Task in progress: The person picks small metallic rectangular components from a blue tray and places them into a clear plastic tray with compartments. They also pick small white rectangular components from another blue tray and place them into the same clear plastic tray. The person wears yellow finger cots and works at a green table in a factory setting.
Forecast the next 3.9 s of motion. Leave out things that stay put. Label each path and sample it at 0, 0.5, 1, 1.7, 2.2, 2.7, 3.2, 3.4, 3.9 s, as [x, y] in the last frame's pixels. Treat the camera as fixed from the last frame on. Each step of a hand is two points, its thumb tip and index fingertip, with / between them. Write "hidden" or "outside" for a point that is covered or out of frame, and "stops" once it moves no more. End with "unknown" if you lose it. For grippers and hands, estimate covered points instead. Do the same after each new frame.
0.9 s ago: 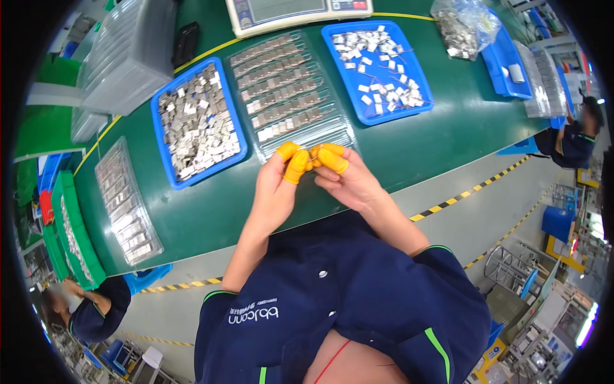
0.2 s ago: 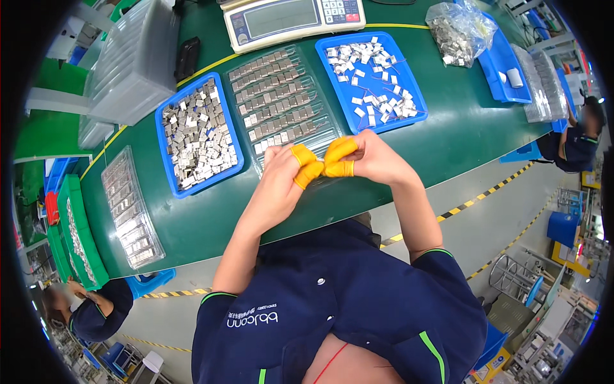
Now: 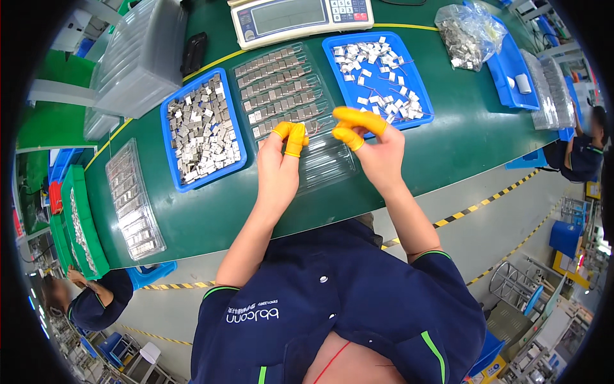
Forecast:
small metal-cased rectangular component: [304, 132] [319, 131] [329, 114] [327, 120] [324, 122] stops
small metal rectangular shell: hidden hidden hidden hidden hidden hidden [214, 136] [222, 130] [233, 139]
small white rectangular component: hidden hidden hidden hidden hidden hidden [396, 105] [394, 102] [395, 81]
left hand: [298, 132]/[302, 134] [313, 132]/[320, 130] [307, 136]/[290, 111] [332, 158]/[325, 129] [332, 160]/[325, 130] [262, 166]/[257, 146] [220, 136]/[211, 126] [225, 134]/[219, 129] [231, 141]/[230, 131]
right hand: [337, 132]/[338, 117] [335, 138]/[333, 127] [352, 123]/[344, 113] [344, 124]/[337, 119] [346, 117]/[342, 107] [387, 112]/[396, 98] [393, 110]/[399, 104] [388, 105]/[394, 97] [395, 82]/[398, 76]

